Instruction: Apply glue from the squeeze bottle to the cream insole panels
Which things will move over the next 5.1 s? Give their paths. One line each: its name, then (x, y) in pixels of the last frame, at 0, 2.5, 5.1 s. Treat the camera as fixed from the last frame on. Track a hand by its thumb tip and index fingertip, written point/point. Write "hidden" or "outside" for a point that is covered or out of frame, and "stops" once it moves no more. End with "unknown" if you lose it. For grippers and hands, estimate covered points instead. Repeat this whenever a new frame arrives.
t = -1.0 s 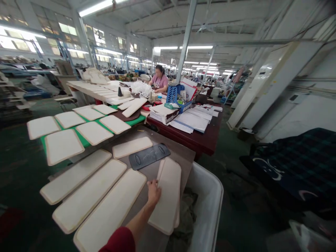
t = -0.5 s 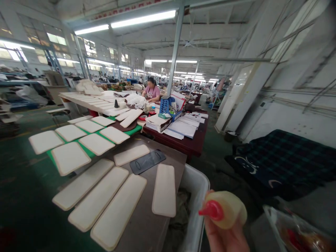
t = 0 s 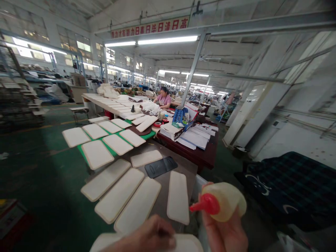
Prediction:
cream insole panel: (147, 245) (102, 227) (97, 205)
glue squeeze bottle with red nozzle: (222, 202) (231, 203) hidden
left hand: (178, 247)/outside (139, 181)/(141, 184) (116, 152)/(118, 155)
right hand: (236, 204)/(221, 188) (232, 188)/(219, 172) unknown

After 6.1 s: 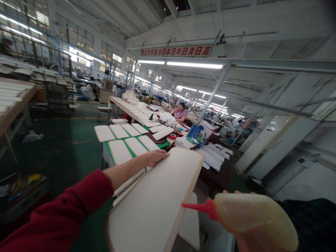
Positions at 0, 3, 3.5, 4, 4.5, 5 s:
cream insole panel: (158, 201) (160, 181) (163, 176) (157, 194) (158, 191) (154, 178)
glue squeeze bottle with red nozzle: (250, 218) hidden hidden (234, 191) (221, 199) (233, 198)
left hand: (173, 155)/(169, 156) (149, 152)/(152, 153) (152, 147)/(152, 148) (156, 149)/(156, 150) (156, 150)/(155, 151) (145, 147)/(145, 148)

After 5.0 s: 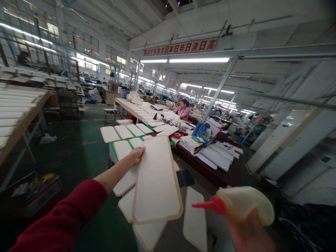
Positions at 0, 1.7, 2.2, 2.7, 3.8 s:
cream insole panel: (157, 180) (178, 179) (166, 186) (146, 199) (142, 203)
glue squeeze bottle with red nozzle: (242, 204) (198, 205) (224, 204) (258, 203) (263, 219)
left hand: (147, 148)/(147, 149) (156, 197)/(157, 189) (177, 176)/(183, 166) (160, 181)/(173, 173) (153, 179)/(169, 174)
right hand: (251, 205)/(239, 193) (207, 208)/(197, 199) unknown

